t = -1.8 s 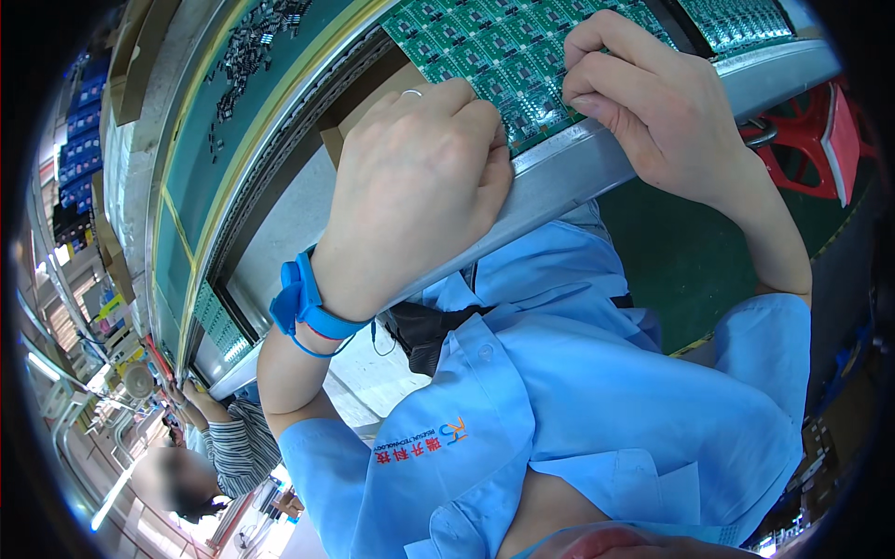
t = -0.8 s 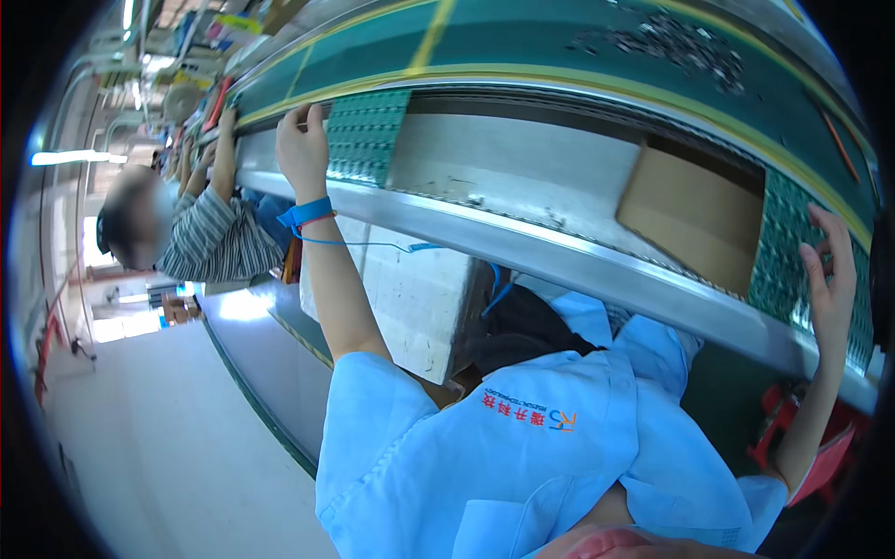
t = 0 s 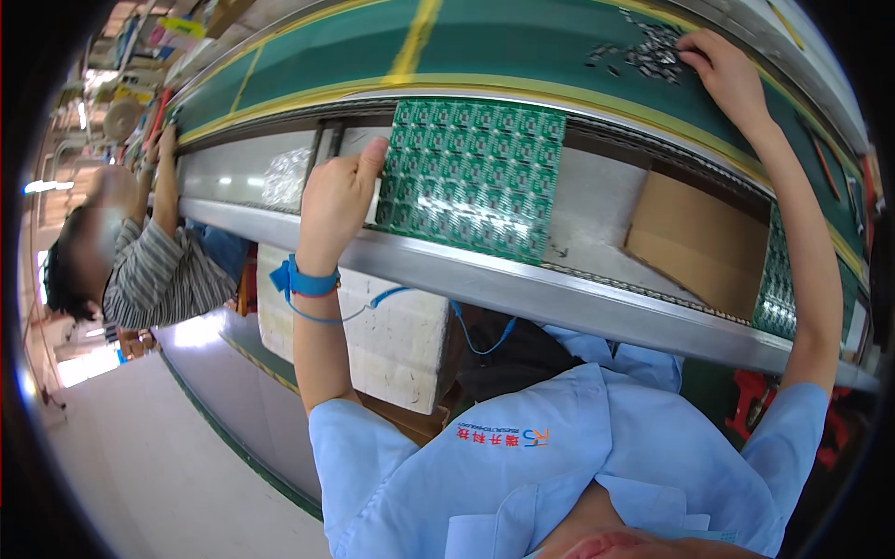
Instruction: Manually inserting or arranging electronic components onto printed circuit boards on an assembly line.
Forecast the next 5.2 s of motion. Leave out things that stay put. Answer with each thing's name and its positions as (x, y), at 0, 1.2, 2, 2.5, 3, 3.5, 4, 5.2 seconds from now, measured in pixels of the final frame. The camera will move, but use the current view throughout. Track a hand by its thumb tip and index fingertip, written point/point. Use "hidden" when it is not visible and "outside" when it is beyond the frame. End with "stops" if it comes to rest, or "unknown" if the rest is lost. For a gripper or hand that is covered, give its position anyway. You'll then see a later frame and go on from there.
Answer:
green circuit board panel: (471, 176) (669, 245) stops
left hand: (379, 139)/(373, 168) (606, 64)/(588, 55) (639, 80)/(639, 67) (651, 204)/(657, 196) (648, 221)/(655, 212) (653, 234)/(661, 230) (604, 78)/(594, 59) (650, 115)/(647, 112)
right hand: (688, 52)/(684, 41) (673, 234)/(679, 230) (680, 242)/(689, 240) (686, 242)/(692, 240) (700, 206)/(710, 199) (726, 90)/(730, 90) (741, 111)/(738, 103) (718, 250)/(723, 251)

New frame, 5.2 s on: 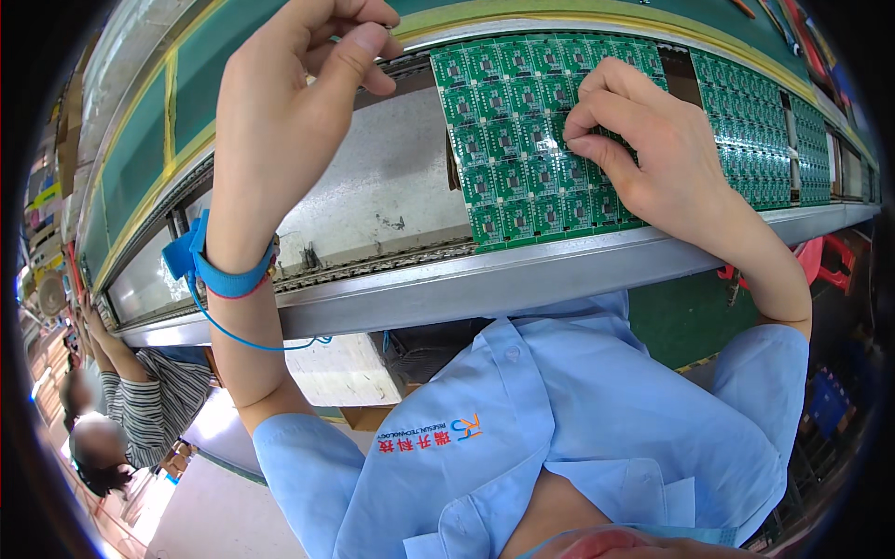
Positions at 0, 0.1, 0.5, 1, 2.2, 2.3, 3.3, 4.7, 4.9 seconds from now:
left hand: (368, 34)/(377, 28) (382, 48)/(390, 35) (436, 106)/(455, 85) (470, 159)/(509, 123) outside outside (505, 142)/(549, 108) (341, 13)/outside (476, 93)/(484, 75)
right hand: (583, 139)/(589, 138) (584, 140)/(588, 139) (601, 128)/(592, 114) outside (596, 162)/(570, 144) (591, 129)/(571, 111) outside outside outside

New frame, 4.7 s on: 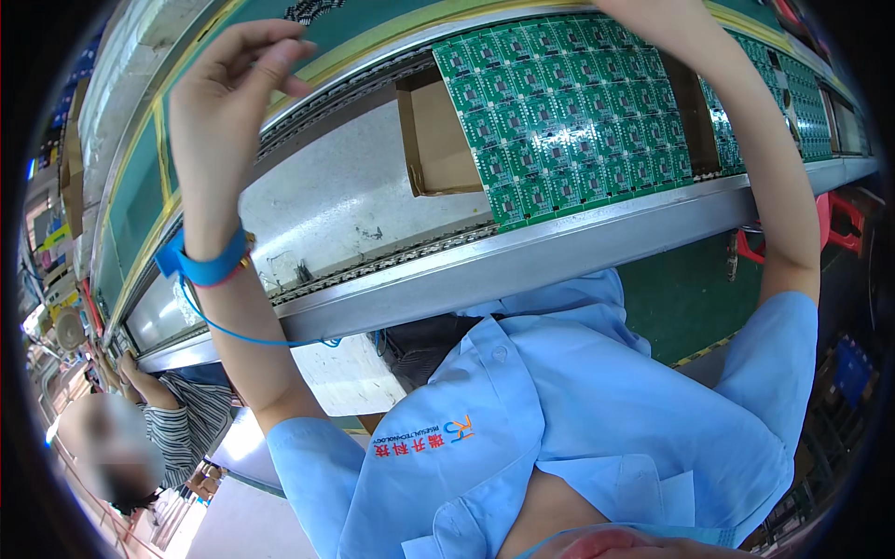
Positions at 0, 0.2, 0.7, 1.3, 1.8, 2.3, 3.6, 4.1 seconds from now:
left hand: (291, 47)/(298, 30) (411, 99)/(419, 81) (490, 179)/(491, 173) (421, 76)/(421, 63) (284, 11)/(268, 15) outside (569, 198)/(573, 191) (565, 190)/(577, 185)
right hand: outside outside outside (582, 15)/(560, 1) (619, 194)/(590, 177) (607, 85)/(587, 62) outside outside

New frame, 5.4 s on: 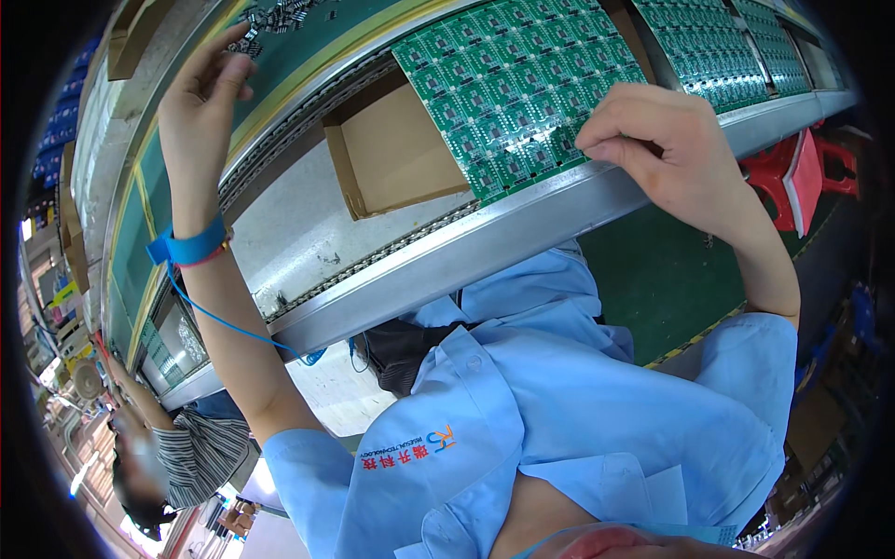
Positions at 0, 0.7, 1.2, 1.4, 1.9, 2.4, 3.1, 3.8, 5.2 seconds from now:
green circuit board panel: (526, 87) (526, 87) (526, 87) (526, 87) (545, 79) (602, 57) (570, 56) stops
green circuit board panel: (159, 352) (159, 352) (159, 352) (159, 352) (159, 352) (159, 352) (186, 315) (265, 249) (422, 149)
left hand: (241, 54)/(250, 39) (421, 147)/(436, 133) (491, 186)/(529, 149) (500, 187)/(526, 163) (493, 182)/(523, 148) (155, 331)/(147, 329) (166, 369)/(172, 365) (212, 314)/(228, 327) (183, 90)/(186, 87)
right hand: (596, 143)/(596, 137) (604, 147)/(600, 143) (620, 141)/(618, 121) (619, 145)/(619, 126) (618, 135)/(613, 118) outside outside outside (349, 183)/(315, 190)

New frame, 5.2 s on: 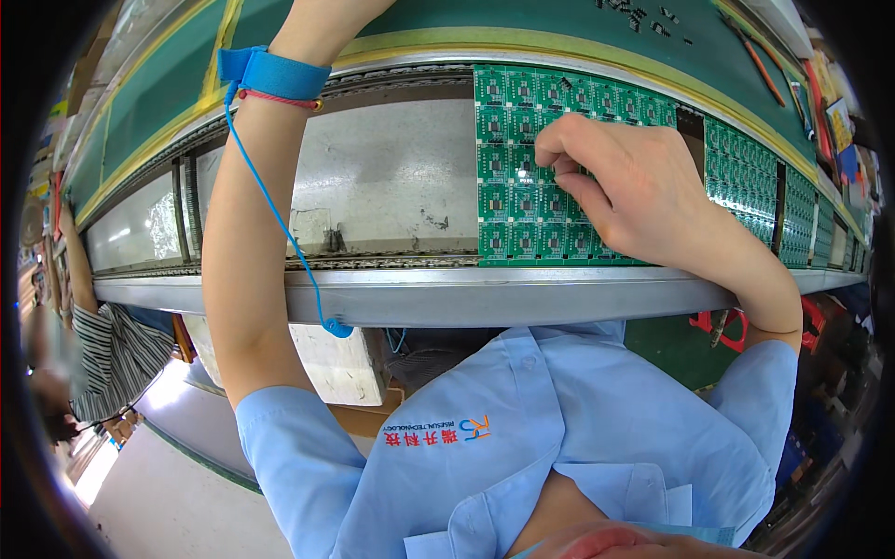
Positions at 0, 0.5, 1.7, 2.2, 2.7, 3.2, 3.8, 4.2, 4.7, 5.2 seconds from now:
small black component with metal pins: (566, 85) (566, 85) (566, 85) (566, 85) (566, 85) (566, 85) (566, 85) (566, 85) (611, 97) (618, 98)
left hand: outside (487, 26)/(494, 24) outside outside outside outside outside outside (527, 147)/(537, 134) (541, 174)/(550, 168)
right hand: (571, 172)/(552, 159) outside outside (632, 13)/(621, 2) (657, 102)/(649, 92) (634, 191)/(630, 176) (633, 180)/(629, 165) (655, 136)/(642, 115) (622, 96)/(630, 90) (627, 102)/(637, 94)

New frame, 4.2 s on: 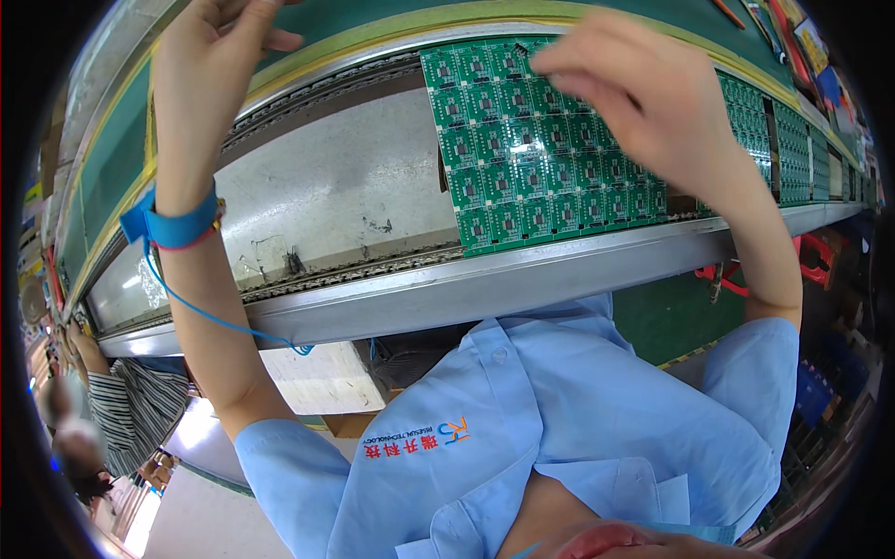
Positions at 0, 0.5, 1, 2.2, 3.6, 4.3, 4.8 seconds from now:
small black component with metal pins: (520, 50) (521, 57) (529, 57) (586, 166) hidden hidden hidden
left hand: outside (433, 137)/(436, 121) (457, 161)/(462, 152) outside (512, 145)/(510, 133) (535, 185)/(549, 180) outside
right hand: (576, 87)/(548, 68) (535, 54)/(544, 44) (543, 58)/(553, 46) (604, 159)/(592, 152) outside outside (650, 153)/(643, 143)

